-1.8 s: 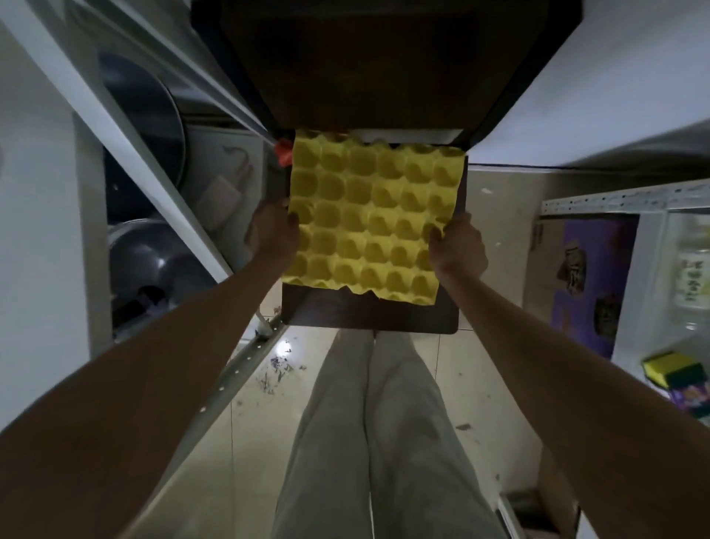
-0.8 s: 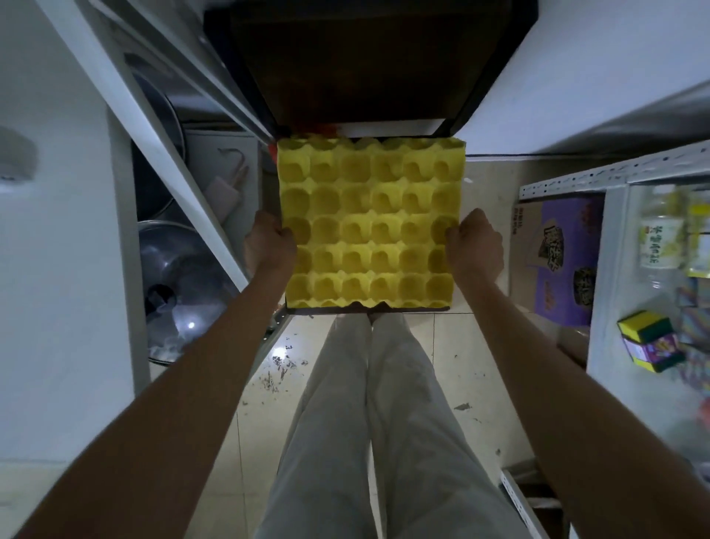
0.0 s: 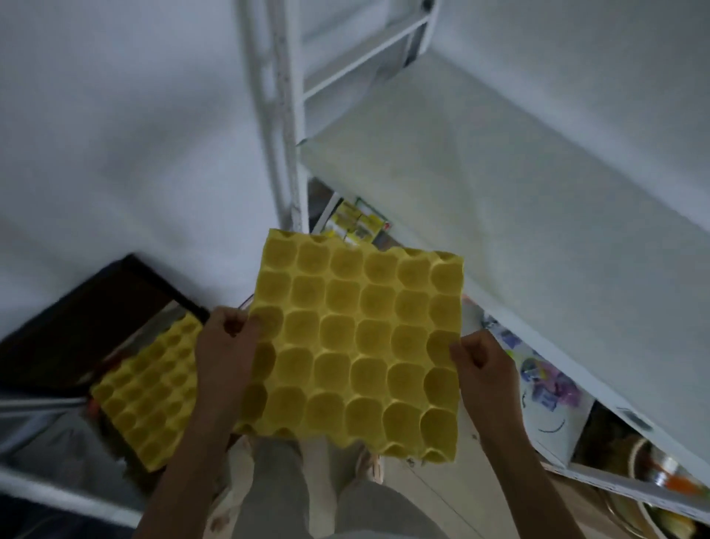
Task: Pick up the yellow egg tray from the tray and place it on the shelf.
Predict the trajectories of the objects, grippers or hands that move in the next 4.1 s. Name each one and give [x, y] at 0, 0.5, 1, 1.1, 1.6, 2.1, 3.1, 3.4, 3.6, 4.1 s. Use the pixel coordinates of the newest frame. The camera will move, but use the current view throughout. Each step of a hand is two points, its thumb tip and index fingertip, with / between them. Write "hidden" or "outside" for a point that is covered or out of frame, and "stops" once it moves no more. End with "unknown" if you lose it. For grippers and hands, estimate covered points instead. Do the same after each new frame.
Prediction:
yellow egg tray: [355, 342] [481, 300] [441, 161] [438, 141] [426, 118] [426, 107] hidden hidden hidden hidden
yellow egg tray: [153, 389] [153, 389] [153, 389] [153, 389] [153, 389] [153, 389] [153, 389] [153, 389] [153, 389] [138, 375]
left hand: [255, 317]/[252, 322] [390, 242]/[388, 243] [393, 116]/[393, 123] [393, 97]/[395, 103] [378, 90]/[383, 91] [378, 99]/[367, 72] outside/[156, 534] outside/[152, 529] [158, 500]/[145, 491] [123, 431]/[123, 439]
right hand: [454, 344]/[457, 358] [563, 333]/[563, 332] [502, 219]/[509, 212] [492, 192]/[502, 188] [462, 154]/[488, 155] [456, 148]/[489, 136] [260, 415]/[271, 396] [245, 416]/[260, 408] [234, 386]/[249, 386] [217, 348]/[220, 354]

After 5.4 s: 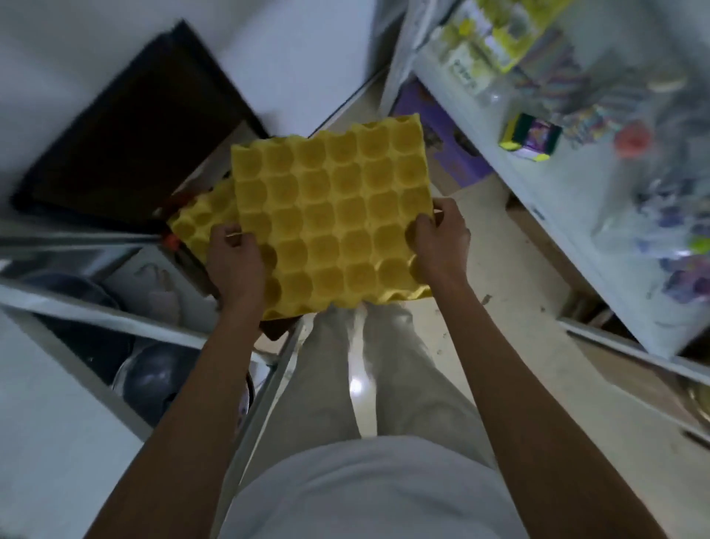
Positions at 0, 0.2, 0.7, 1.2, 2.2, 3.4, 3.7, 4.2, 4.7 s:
yellow egg tray: [335, 217] [494, 243] outside outside outside hidden hidden hidden hidden
left hand: [246, 236]/[244, 227] [346, 205]/[347, 196] outside outside outside [475, 325]/[426, 292] [400, 459]/[357, 430] [339, 410]/[306, 387] [262, 307]/[251, 304]
right hand: [426, 218]/[425, 205] [568, 285]/[579, 258] outside outside outside [617, 247]/[602, 192] [510, 334]/[489, 309] [432, 302]/[429, 276] [342, 221]/[348, 216]

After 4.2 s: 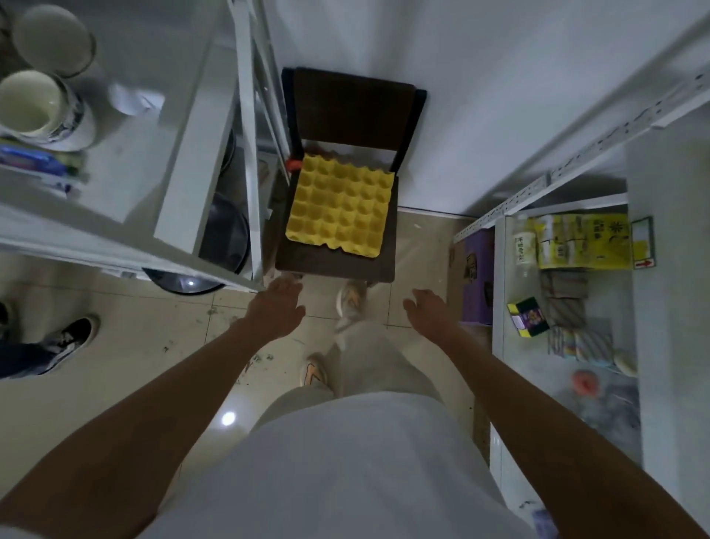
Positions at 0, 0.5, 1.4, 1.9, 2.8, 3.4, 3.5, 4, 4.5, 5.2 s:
yellow egg tray: [341, 206] [341, 206] [344, 228] [337, 225] [334, 223] [371, 247] [388, 264] [461, 409] [573, 420] [643, 377]
left hand: [300, 305]/[294, 279] [311, 229]/[303, 225] [289, 198]/[287, 204] [291, 199]/[286, 198] [286, 192]/[284, 200] [325, 192]/[327, 198] [352, 198]/[353, 205] [511, 338]/[500, 337] [681, 377]/[667, 367] outside
right hand: [409, 299]/[417, 293] [395, 236]/[398, 241] [388, 212]/[391, 214] [388, 209]/[384, 206] [374, 200]/[373, 197] [431, 241]/[430, 236] [455, 272]/[455, 266] outside outside outside

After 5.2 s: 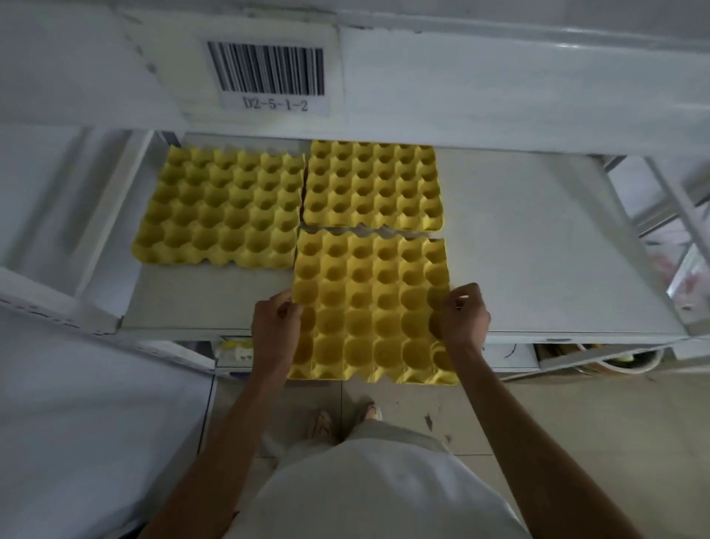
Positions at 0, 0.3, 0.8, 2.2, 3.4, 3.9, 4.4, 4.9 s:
left hand: [298, 308]/[300, 318] [296, 303]/[294, 291] [310, 329]/[284, 312] outside unknown
right hand: [456, 298]/[452, 295] [451, 289]/[456, 282] [452, 287]/[468, 258] outside outside outside outside outside/[334, 523]

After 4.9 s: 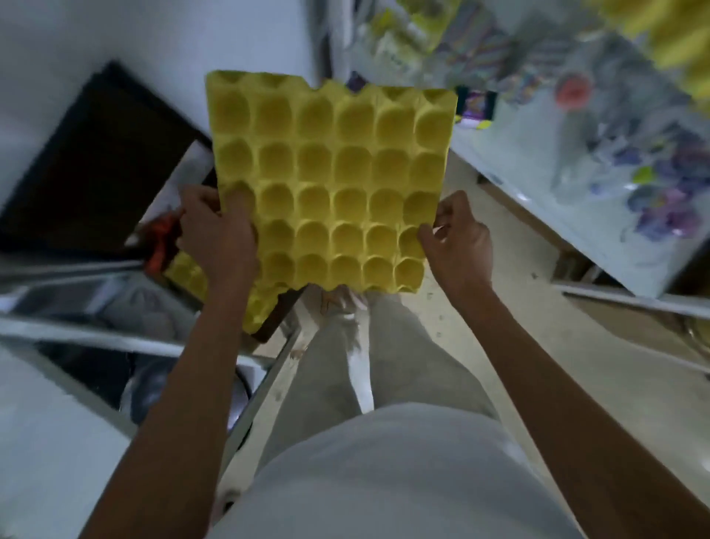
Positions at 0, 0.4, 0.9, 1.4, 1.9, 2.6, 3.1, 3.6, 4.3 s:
yellow egg tray: [331, 187] outside outside outside outside outside stops
left hand: [230, 187]/[221, 198] [608, 184]/[599, 163] outside outside outside outside [527, 429]/[475, 402] [382, 503]/[339, 485] [259, 315]/[241, 313]
right hand: [424, 228]/[438, 220] outside outside outside outside outside [615, 323]/[586, 283] [424, 366]/[415, 350] [285, 246]/[280, 226]

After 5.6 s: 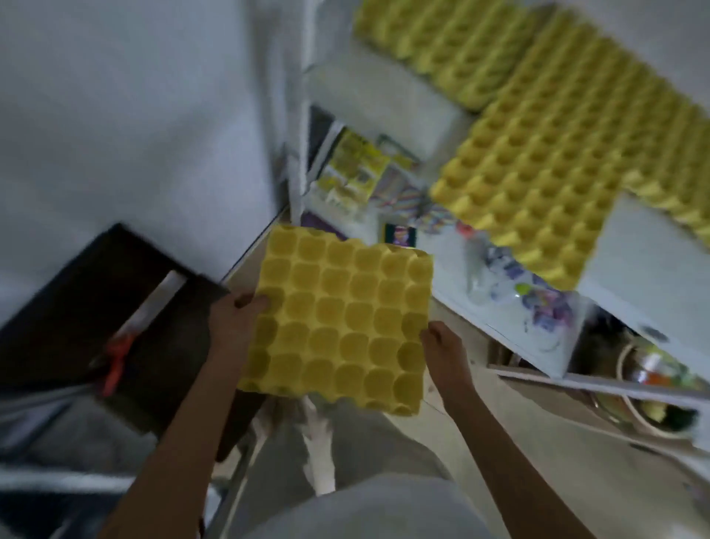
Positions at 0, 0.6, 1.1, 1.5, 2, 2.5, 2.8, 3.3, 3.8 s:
yellow egg tray: [338, 317] outside [693, 279] [667, 282] [671, 286] [692, 278] stops
left hand: [266, 300]/[263, 295] [658, 251]/[680, 249] [648, 246]/[631, 225] [607, 233]/[594, 201] [598, 236]/[586, 203] [578, 186]/[589, 166] [465, 77]/[465, 41] [452, 79]/[454, 51] [459, 91]/[458, 60]
right hand: [425, 334]/[417, 343] outside outside outside outside outside [567, 202]/[602, 168] [558, 164]/[588, 137] [558, 166]/[586, 145]

